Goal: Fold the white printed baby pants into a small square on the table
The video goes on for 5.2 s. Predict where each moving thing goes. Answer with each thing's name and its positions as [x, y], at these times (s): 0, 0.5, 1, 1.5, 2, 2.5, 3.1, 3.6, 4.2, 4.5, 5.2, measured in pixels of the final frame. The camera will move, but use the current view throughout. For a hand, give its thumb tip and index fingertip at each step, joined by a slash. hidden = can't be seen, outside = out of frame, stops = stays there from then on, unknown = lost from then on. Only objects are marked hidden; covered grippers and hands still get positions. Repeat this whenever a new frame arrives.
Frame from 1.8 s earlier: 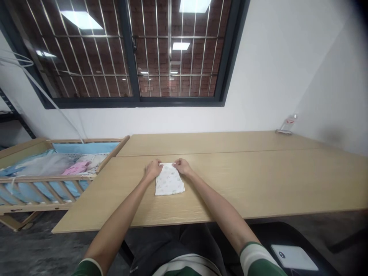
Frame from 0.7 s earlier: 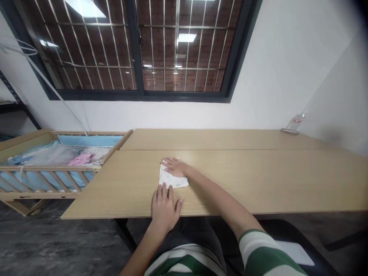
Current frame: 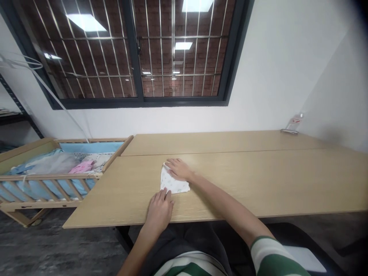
white printed baby pants: [174, 179] [173, 178] [174, 176] [172, 172] [172, 171] [172, 171] [171, 170] [171, 171] [172, 172] [172, 170] [174, 175]
left hand: [170, 200]/[170, 191] [164, 191]/[164, 195] [165, 180]/[166, 184] [165, 171]/[164, 174] [163, 171]/[160, 173] [163, 171]/[160, 173] [177, 175]/[172, 163] [172, 176]/[165, 166] [173, 180]/[168, 168] [167, 174]/[169, 170] [170, 177]/[167, 168]
right hand: [169, 171]/[165, 165] [186, 188]/[183, 188] [186, 190]/[181, 186] [180, 169]/[181, 170] [181, 168]/[184, 164] [181, 168]/[183, 165] [170, 174]/[168, 165] [175, 173]/[176, 164] [177, 179]/[175, 166] [181, 175]/[176, 167] [181, 165]/[184, 161]

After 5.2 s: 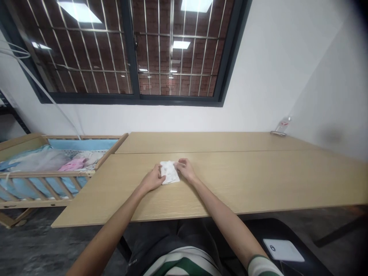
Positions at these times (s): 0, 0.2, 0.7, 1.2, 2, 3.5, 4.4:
black smartphone: hidden hidden outside outside outside [237, 240] [216, 247]
left hand: [165, 175]/[162, 166] [164, 175]/[162, 169] [181, 194]/[173, 185] [179, 193]/[170, 180] stops
right hand: [176, 163]/[179, 160] [175, 165]/[176, 161] [163, 184]/[158, 178] [166, 170]/[165, 160] [273, 264]/outside [233, 233]/[245, 238] [217, 266]/[219, 239]

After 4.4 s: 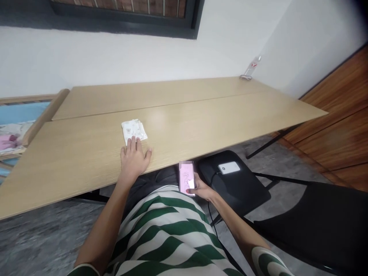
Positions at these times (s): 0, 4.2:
white printed baby pants: [134, 131] [79, 153]
right hand: [186, 192]/[189, 174] [117, 90]/[112, 82]

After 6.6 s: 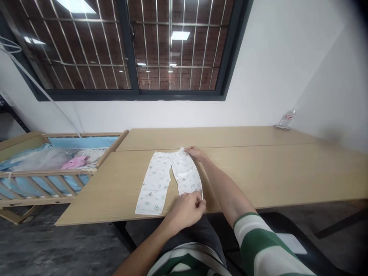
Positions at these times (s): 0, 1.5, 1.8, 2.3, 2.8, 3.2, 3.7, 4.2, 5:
white printed baby pants: [170, 176] [156, 184] [156, 180] [155, 178] [157, 183] [162, 182] [167, 182] [170, 189] [170, 167]
left hand: [203, 201]/[201, 208] [134, 211]/[132, 220] [151, 217]/[148, 206] [159, 227]/[157, 209] [161, 224]/[159, 207] [170, 225]/[167, 208] [160, 213]/[162, 205] [154, 222]/[164, 221] [161, 152]/[160, 149]

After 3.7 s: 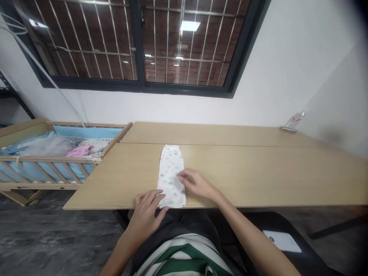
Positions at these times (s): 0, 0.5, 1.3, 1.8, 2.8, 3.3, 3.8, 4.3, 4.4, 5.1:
white printed baby pants: [171, 176] [174, 183] [174, 162] [177, 166] [172, 172] [172, 170] [175, 177] [174, 176] [174, 174] [174, 166]
left hand: [163, 205]/[166, 197] [158, 213]/[168, 213] [166, 147]/[165, 143] [174, 160]/[171, 155] [182, 195]/[175, 182] [162, 184]/[164, 180] [162, 188]/[165, 189] [165, 185]/[163, 182] [164, 178]/[162, 178] [165, 168]/[165, 165]
right hand: [180, 178]/[176, 177] [189, 211]/[179, 210] [180, 148]/[182, 144] [179, 151]/[180, 146] [168, 163]/[164, 155] [177, 171]/[174, 170] [187, 208]/[178, 184] [185, 176]/[182, 175] [184, 172]/[183, 171] [185, 163]/[188, 155]

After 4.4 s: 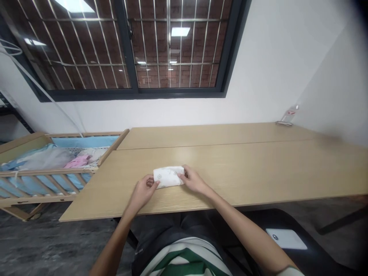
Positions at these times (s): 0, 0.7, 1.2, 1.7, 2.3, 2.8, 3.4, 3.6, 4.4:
white printed baby pants: [169, 176] [170, 168] [170, 165] [169, 168] [171, 167] [169, 161] [170, 175] stops
left hand: [159, 181]/[158, 181] [161, 171]/[160, 168] [177, 171]/[168, 162] [172, 176]/[162, 165] [168, 176]/[167, 167] [164, 166]/[162, 164] [165, 182]/[162, 177] [166, 182]/[161, 179] [181, 196]/[174, 183]
right hand: [178, 174]/[178, 172] [180, 164]/[183, 157] [168, 176]/[165, 163] [176, 166]/[178, 158] [179, 174]/[174, 161] [176, 155]/[177, 148] [170, 164]/[173, 160] [170, 163]/[172, 159] [166, 179]/[159, 172]

